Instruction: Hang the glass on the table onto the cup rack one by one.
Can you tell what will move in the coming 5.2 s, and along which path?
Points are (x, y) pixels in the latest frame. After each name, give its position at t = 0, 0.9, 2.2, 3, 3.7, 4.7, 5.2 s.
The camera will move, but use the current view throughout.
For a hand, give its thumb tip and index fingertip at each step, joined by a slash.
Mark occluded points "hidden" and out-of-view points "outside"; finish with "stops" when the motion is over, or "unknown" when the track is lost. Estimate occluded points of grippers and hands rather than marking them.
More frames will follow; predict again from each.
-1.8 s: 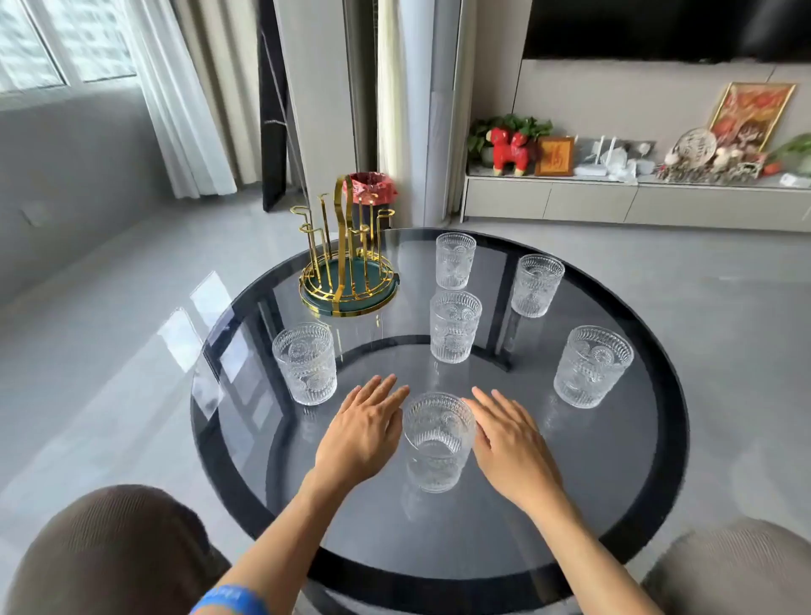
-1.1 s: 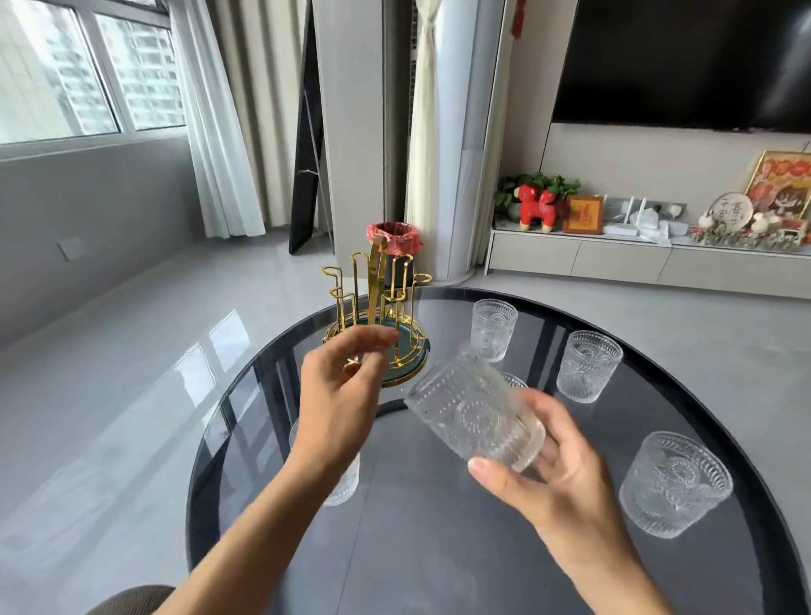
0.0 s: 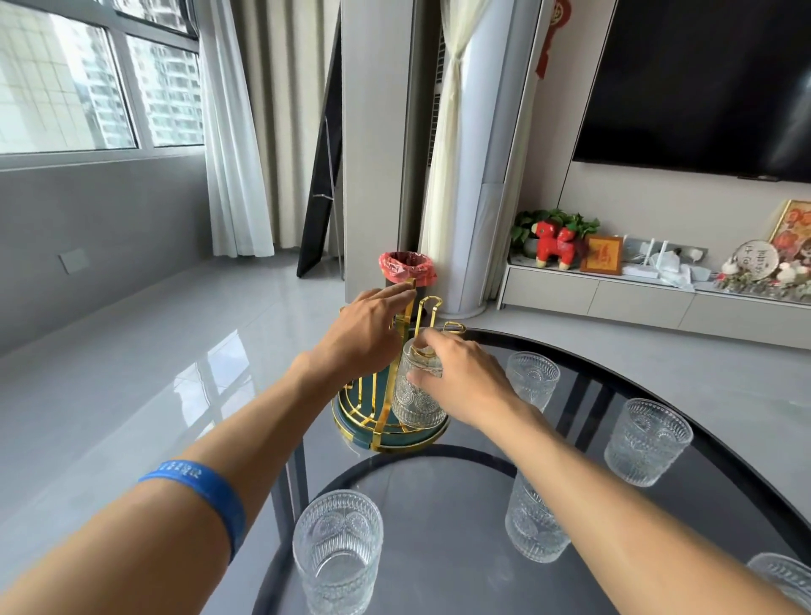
clear patterned glass: (338, 554) (402, 530) (462, 352) (466, 361) stops
clear patterned glass: (537, 520) (537, 520) (537, 520) (547, 515) (387, 403) (355, 372) (359, 372)
left hand: (387, 332)/(413, 286) (434, 589)/(421, 461) (415, 296)/(419, 298) (454, 460)/(445, 409) (375, 376)/(361, 364) (379, 376)/(358, 342) (392, 410)/(385, 349)
right hand: (409, 370)/(415, 347) (433, 483)/(402, 523) (445, 363)/(454, 320) (522, 525)/(525, 452) (398, 443)/(432, 389) (430, 329)/(403, 305) (476, 451)/(444, 379)

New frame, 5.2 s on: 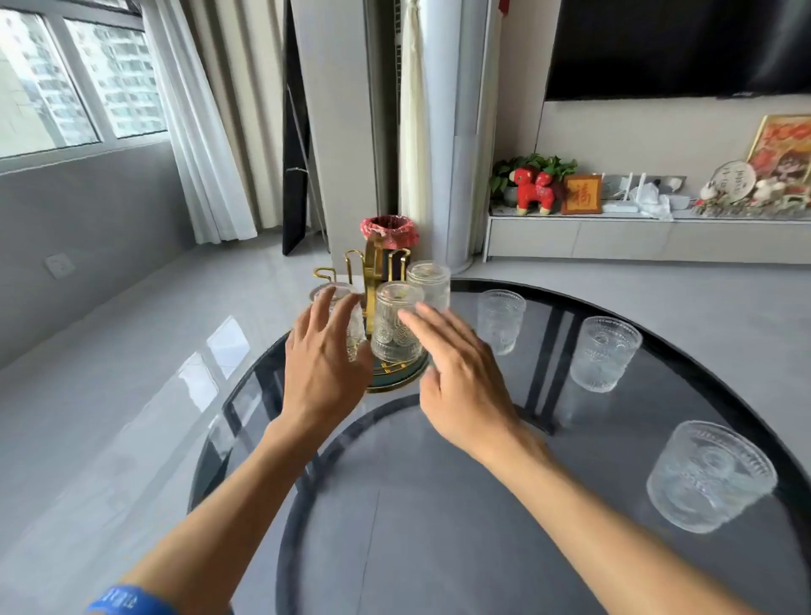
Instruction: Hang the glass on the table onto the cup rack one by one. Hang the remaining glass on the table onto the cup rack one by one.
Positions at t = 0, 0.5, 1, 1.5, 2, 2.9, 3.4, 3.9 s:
clear patterned glass: (708, 477) (708, 477) (607, 489) (459, 445) (302, 244) (316, 298) (321, 291) (321, 291)
left hand: (369, 347)/(356, 295) (554, 513)/(541, 445) (557, 534)/(533, 465) (437, 457)/(422, 414) (288, 219)/(265, 207) (334, 280)/(333, 266) (336, 248)/(324, 232) (517, 384)/(502, 329)
right hand: (442, 370)/(408, 312) (637, 466)/(643, 389) (600, 508)/(589, 433) (455, 402)/(455, 411) (377, 238)/(383, 226) (390, 262)/(376, 253) (418, 263)/(406, 235) (538, 427)/(526, 396)

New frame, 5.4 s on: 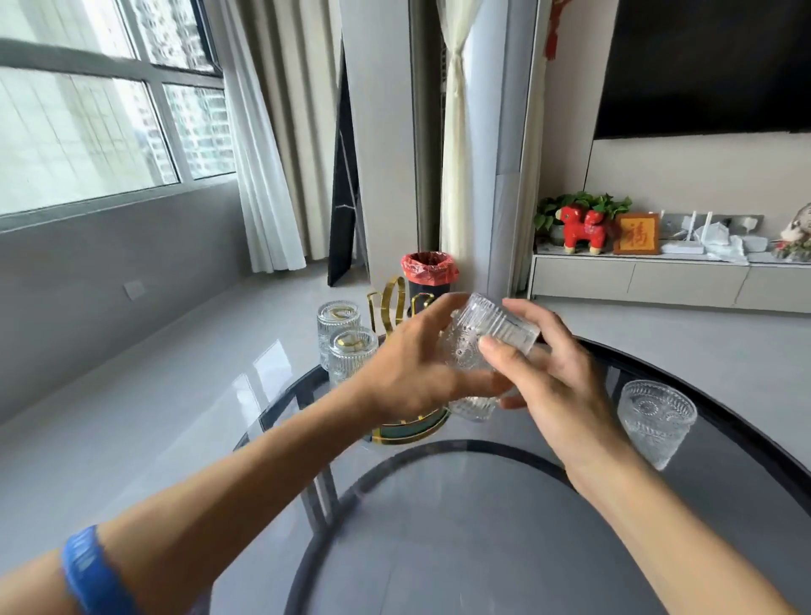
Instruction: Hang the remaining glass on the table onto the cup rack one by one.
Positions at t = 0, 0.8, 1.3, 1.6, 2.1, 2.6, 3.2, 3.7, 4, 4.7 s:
clear patterned glass: (485, 345) (345, 250) (368, 286) (372, 308) stops
clear patterned glass: (654, 424) (654, 424) (654, 424) (654, 424) (654, 424) (654, 424) (646, 422) (633, 417) (555, 419) (449, 242)
left hand: (513, 381)/(483, 302) (362, 244)/(324, 229) (385, 290)/(356, 269) (381, 315)/(362, 296) (369, 301)/(346, 271) (577, 461)/(571, 385) (700, 440)/(648, 368) (666, 455)/(630, 380) (580, 475)/(562, 375) (387, 292)/(400, 286)
right hand: (486, 337)/(495, 304) (382, 298)/(382, 289) (378, 300)/(385, 294) (383, 304)/(383, 295) (386, 306)/(386, 283) (586, 545)/(570, 525) (706, 495)/(683, 472) (674, 445)/(657, 455) (599, 410)/(557, 419) (423, 228)/(452, 212)

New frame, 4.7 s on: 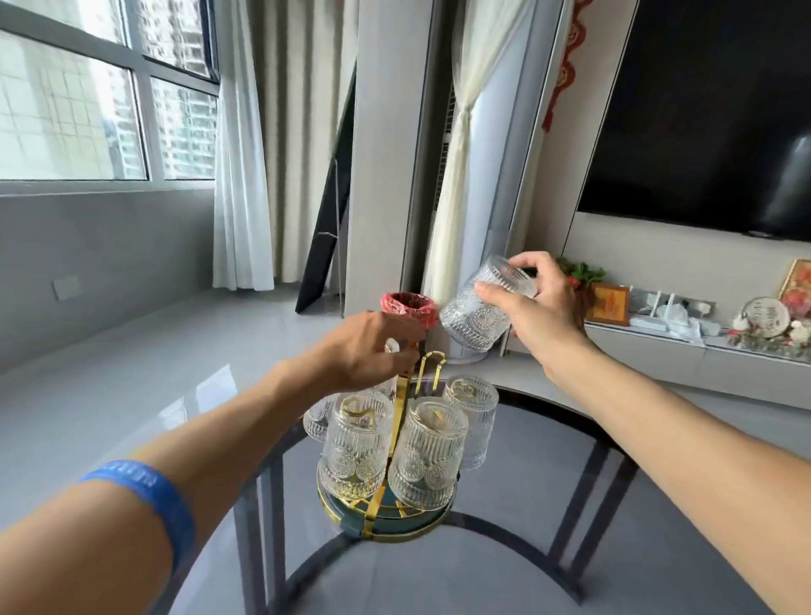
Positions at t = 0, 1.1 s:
clear patterned glass: (488, 304) (433, 377)
left hand: (414, 356)/(424, 347) (380, 351)/(388, 330)
right hand: (471, 287)/(500, 272) (433, 360)/(438, 366)

